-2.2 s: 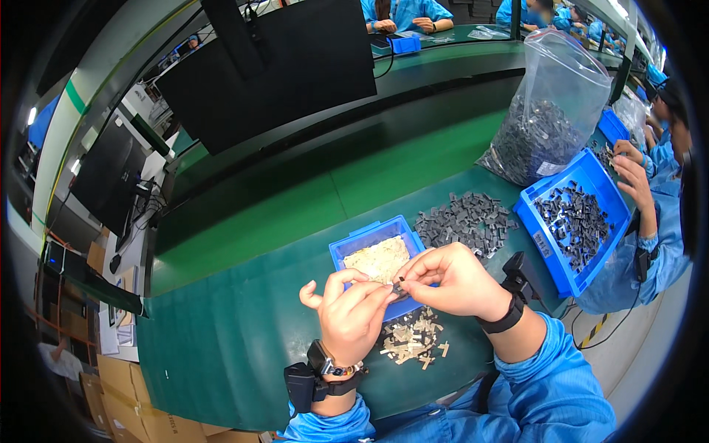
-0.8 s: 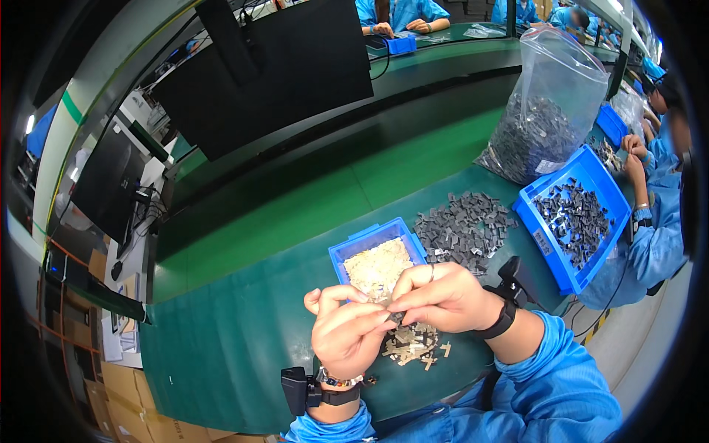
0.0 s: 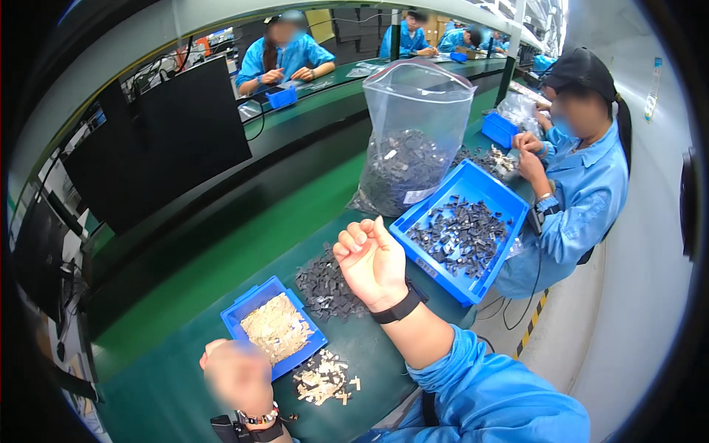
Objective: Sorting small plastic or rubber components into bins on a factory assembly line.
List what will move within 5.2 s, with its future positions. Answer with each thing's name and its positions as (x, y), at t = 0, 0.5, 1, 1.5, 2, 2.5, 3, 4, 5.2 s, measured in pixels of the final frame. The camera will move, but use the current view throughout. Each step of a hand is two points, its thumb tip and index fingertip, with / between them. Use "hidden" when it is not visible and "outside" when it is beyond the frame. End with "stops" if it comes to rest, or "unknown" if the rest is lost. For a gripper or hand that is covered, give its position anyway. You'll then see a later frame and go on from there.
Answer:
left hand: (272, 355)/(257, 371) (249, 340)/(247, 321) (253, 339)/(250, 319) (253, 340)/(251, 320) (253, 340)/(251, 321) (275, 338)/(287, 340) (280, 338)/(277, 339) stops
right hand: (387, 213)/(374, 223) (345, 366)/(342, 354) (345, 363)/(350, 360) (346, 363)/(350, 362) (344, 365)/(345, 364) (297, 337)/(291, 334) (290, 340)/(283, 334) stops

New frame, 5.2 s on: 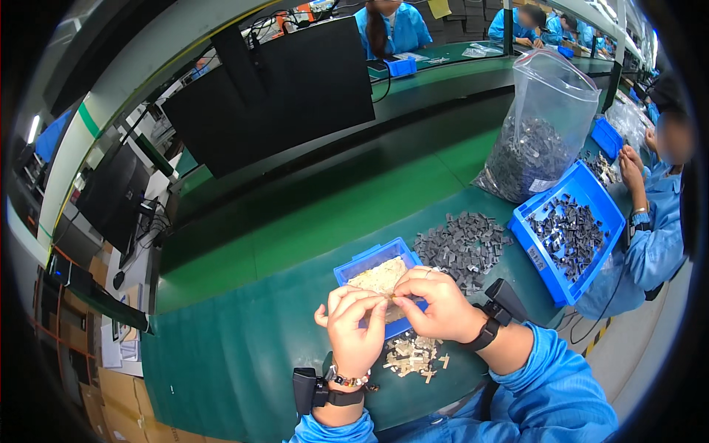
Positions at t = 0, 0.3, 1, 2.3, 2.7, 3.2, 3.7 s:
small beige-backed adhesive strip: (390, 297) (391, 296) (402, 283) (391, 297) (380, 293) (357, 293) hidden
left hand: (387, 304)/(386, 304) (390, 305)/(391, 302) (370, 304)/(372, 305) (378, 306)/(383, 301) (371, 296)/(376, 293) (349, 297)/(351, 289) (365, 307)/(365, 294)
right hand: (399, 302)/(397, 298) (401, 301)/(397, 298) (409, 289)/(407, 286) (402, 297)/(403, 295) (469, 221)/(467, 204) (448, 221)/(445, 207) (365, 303)/(356, 283)

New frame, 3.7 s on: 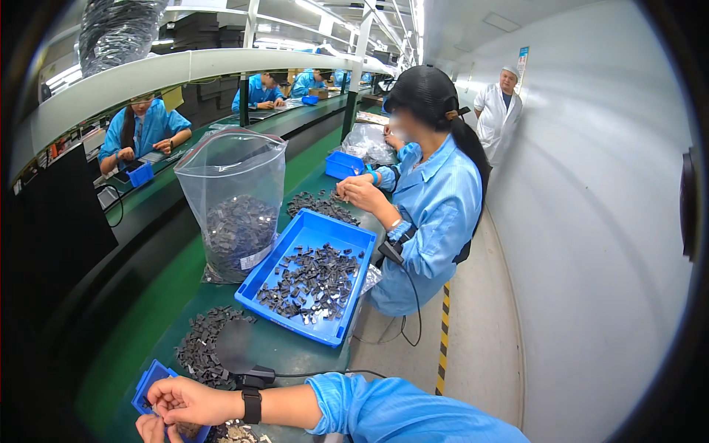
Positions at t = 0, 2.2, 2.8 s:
left hand: (169, 424)/(160, 414) (190, 420)/(181, 412) (192, 421)/(183, 413)
right hand: (166, 421)/(151, 408) (194, 413)/(194, 414) (197, 414)/(195, 415)

